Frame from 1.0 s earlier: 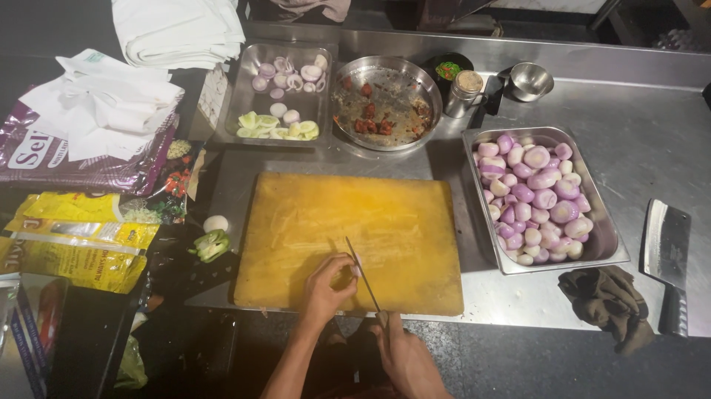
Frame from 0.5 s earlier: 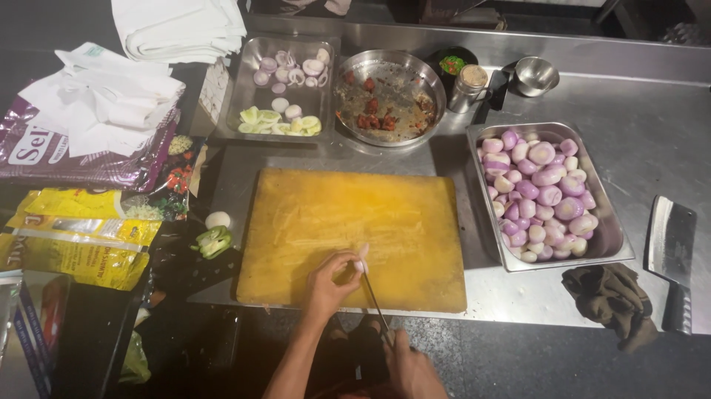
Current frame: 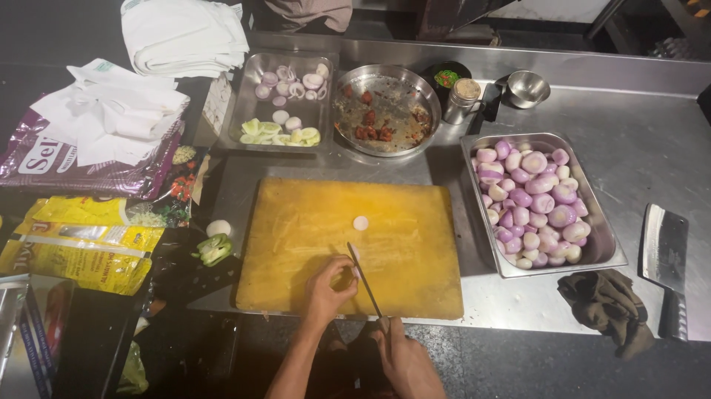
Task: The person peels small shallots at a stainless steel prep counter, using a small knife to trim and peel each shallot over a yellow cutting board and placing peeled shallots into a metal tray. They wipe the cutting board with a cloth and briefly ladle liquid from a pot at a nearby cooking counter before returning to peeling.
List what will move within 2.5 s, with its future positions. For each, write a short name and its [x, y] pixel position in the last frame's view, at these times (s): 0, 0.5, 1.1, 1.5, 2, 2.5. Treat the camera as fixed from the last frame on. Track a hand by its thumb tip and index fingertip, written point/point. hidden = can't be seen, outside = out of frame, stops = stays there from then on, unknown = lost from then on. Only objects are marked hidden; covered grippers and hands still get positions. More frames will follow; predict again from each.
small knife: [370, 294] [369, 294] [373, 300] [375, 293] [384, 297] [393, 297]
round shallot slice: hidden hidden [377, 224] [387, 162] stops
left hand: [355, 279]/[353, 262] [354, 278]/[352, 260] [356, 272]/[351, 257] [362, 278]/[368, 253] [358, 267]/[371, 253] [359, 273]/[368, 269]
right hand: [378, 334]/[389, 326] [374, 333]/[387, 318] [383, 340]/[397, 335] [384, 332]/[397, 327] [405, 345]/[415, 316] [412, 330]/[422, 314]

